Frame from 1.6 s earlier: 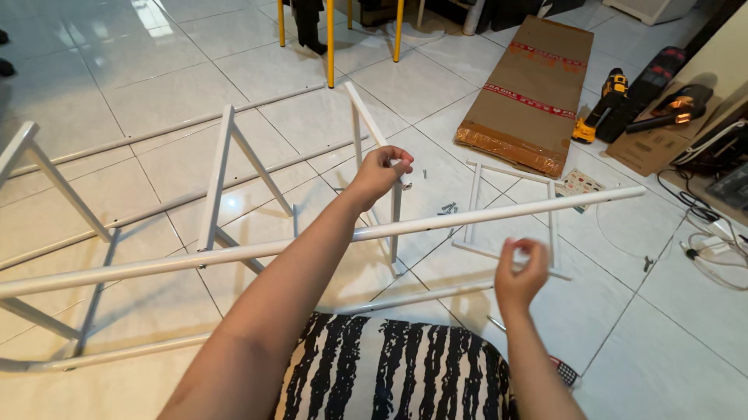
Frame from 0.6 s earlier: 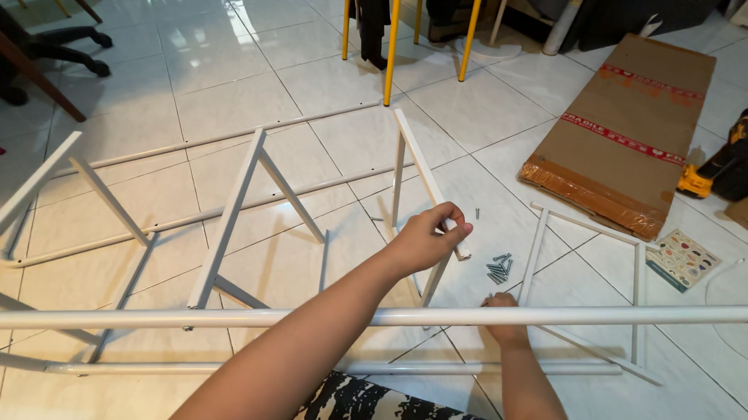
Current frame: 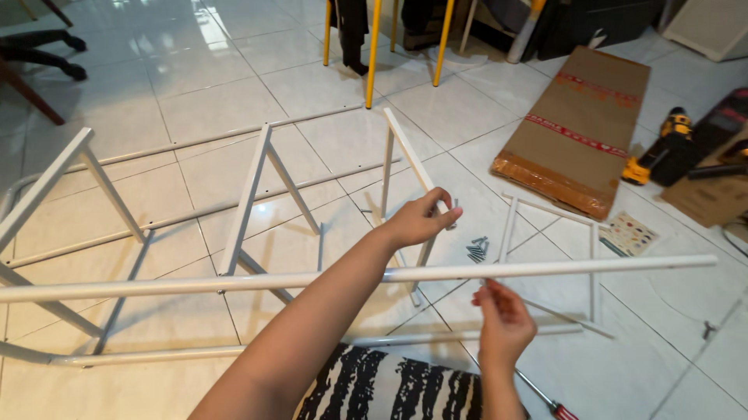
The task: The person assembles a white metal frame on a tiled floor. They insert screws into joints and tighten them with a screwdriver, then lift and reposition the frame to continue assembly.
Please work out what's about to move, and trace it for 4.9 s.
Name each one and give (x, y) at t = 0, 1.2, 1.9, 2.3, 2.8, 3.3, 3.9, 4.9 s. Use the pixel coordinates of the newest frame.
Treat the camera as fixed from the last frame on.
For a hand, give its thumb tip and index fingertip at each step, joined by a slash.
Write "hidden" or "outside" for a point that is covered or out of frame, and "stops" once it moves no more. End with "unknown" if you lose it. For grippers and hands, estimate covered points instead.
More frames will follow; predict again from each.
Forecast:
white square metal frame: (416, 166) (406, 179) (404, 181) (409, 199) (415, 198) (437, 201) (433, 201) (432, 193)
small metal screw: (483, 281) (461, 299) (461, 302) (462, 302) hidden hidden hidden hidden
left hand: (460, 214)/(449, 209) (457, 226)/(443, 216) (463, 234)/(453, 231) (465, 282)/(461, 253) (464, 271)/(458, 256) (456, 253)/(458, 263) (456, 260)/(453, 260) (457, 257)/(452, 251)
right hand: (484, 291)/(489, 283) (464, 306)/(468, 309) (465, 310)/(467, 305) (465, 309)/(467, 306) (452, 306)/(480, 281) (445, 302)/(461, 296) (441, 303)/(460, 296) (442, 294)/(454, 281)

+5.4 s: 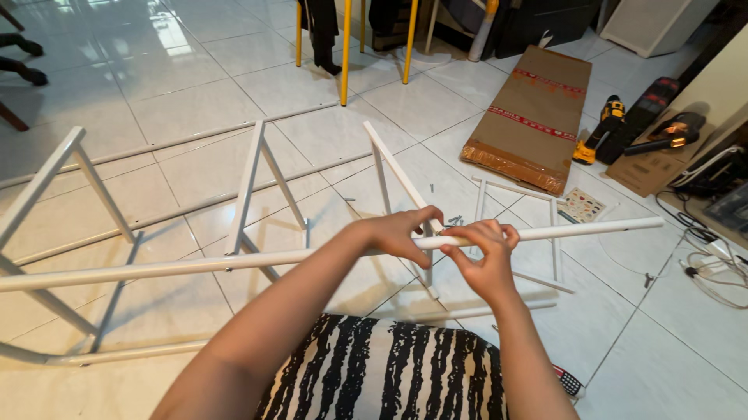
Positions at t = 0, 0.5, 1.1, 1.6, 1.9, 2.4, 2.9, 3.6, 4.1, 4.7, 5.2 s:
white square metal frame: (401, 177) (407, 171) (405, 176) (404, 172) (399, 169) (400, 173) (399, 175) (396, 176) (403, 171) (430, 172) (421, 173)
screwdriver with stars-and-stripes handle: (561, 375) (561, 375) (535, 363) (564, 340) (496, 276) (463, 243) stops
left hand: (421, 264)/(438, 223) (424, 254)/(442, 220) (420, 255)/(436, 221) (422, 251)/(435, 223) (424, 251)/(436, 221) (424, 257)/(432, 224) (432, 230)/(440, 231) (433, 230)/(445, 237) (436, 222)/(441, 217) (449, 222)/(452, 222) (445, 222)/(445, 224)
right hand: (440, 248)/(446, 237) (458, 252)/(474, 230) (543, 382)/(544, 366) (551, 355)/(557, 343) (470, 272)/(472, 261) (448, 257)/(451, 228) (450, 258)/(455, 238) (449, 258)/(456, 241) (447, 254)/(456, 241) stops

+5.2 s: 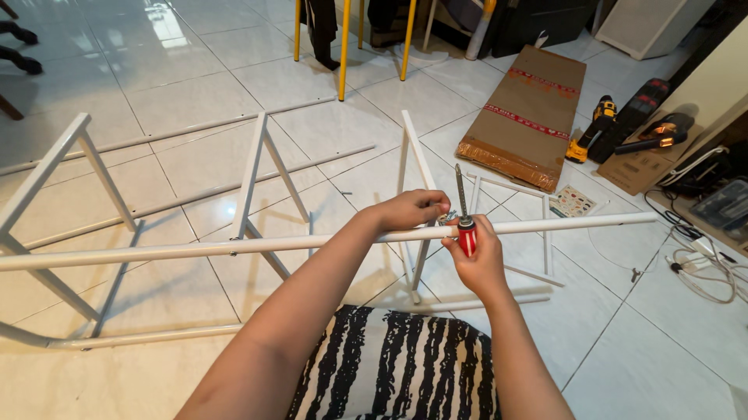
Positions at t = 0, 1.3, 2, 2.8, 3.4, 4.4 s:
screwdriver with stars-and-stripes handle: (466, 226) (467, 227) (472, 221) (473, 223) (502, 278) (487, 310)
left hand: (445, 210)/(445, 213) (431, 230)/(448, 216) (443, 234)/(449, 217) (444, 243)/(447, 218) stops
right hand: (444, 239)/(453, 226) (446, 242)/(454, 228) (451, 239)/(457, 226) (450, 239)/(456, 221) (510, 280)/(503, 259) (492, 340)/(501, 321)

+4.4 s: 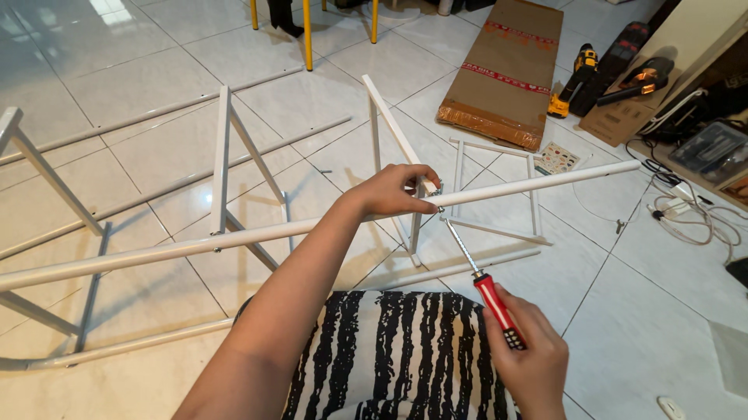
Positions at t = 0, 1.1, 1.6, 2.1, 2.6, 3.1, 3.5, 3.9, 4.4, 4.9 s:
right hand: (490, 310)/(498, 290) (495, 296)/(496, 280) (471, 331)/(494, 291) (487, 305)/(495, 289) (480, 308)/(502, 295) (495, 303)/(490, 294) (486, 301)/(505, 296) (494, 303)/(491, 291) (485, 302)/(492, 290) (481, 313)/(504, 297)

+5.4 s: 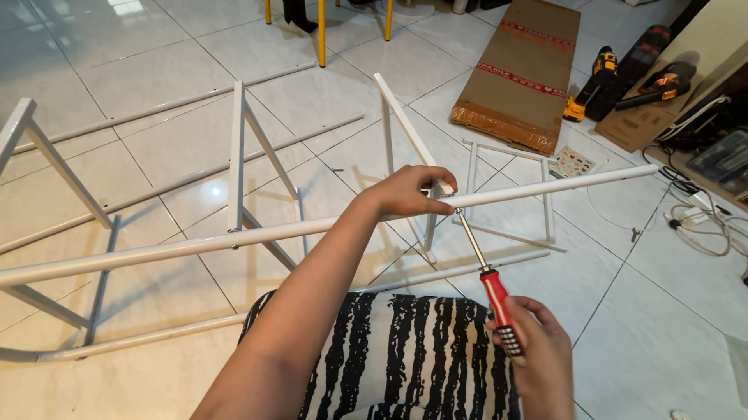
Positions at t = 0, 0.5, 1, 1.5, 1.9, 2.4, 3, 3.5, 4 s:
left hand: (451, 216)/(451, 193) (452, 213)/(452, 190) (449, 211)/(451, 189) (448, 214)/(450, 193) (445, 213)/(448, 191) (438, 220)/(452, 185) stops
right hand: (511, 299)/(509, 298) (503, 306)/(525, 297) (485, 313)/(508, 297) (502, 306)/(496, 298) (494, 307)/(517, 299) (484, 312)/(507, 299) (493, 306)/(500, 291) (489, 310)/(495, 302) (508, 318)/(524, 294)

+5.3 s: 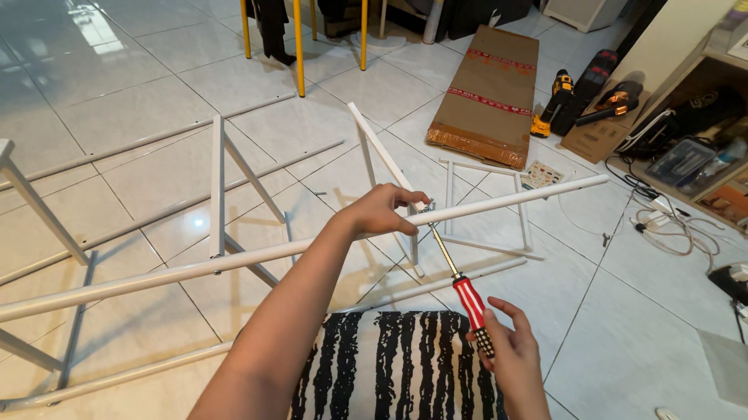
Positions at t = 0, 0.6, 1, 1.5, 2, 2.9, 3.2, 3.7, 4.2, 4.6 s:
left hand: (412, 236)/(428, 204) (414, 232)/(408, 208) (412, 225)/(404, 215) (416, 226)/(394, 212) (417, 227)/(412, 209) (423, 224)/(414, 209) (422, 225)/(414, 208) (424, 228)/(416, 214) (423, 225)/(414, 207) (420, 228)/(410, 208)
right hand: (487, 308)/(486, 305) (473, 313)/(480, 310) (465, 315)/(477, 306) (466, 315)/(490, 304) (465, 317)/(486, 305) (478, 309)/(464, 311) (460, 329)/(477, 310) (472, 317)/(489, 314) (474, 318)/(497, 306) (486, 306)/(470, 302)

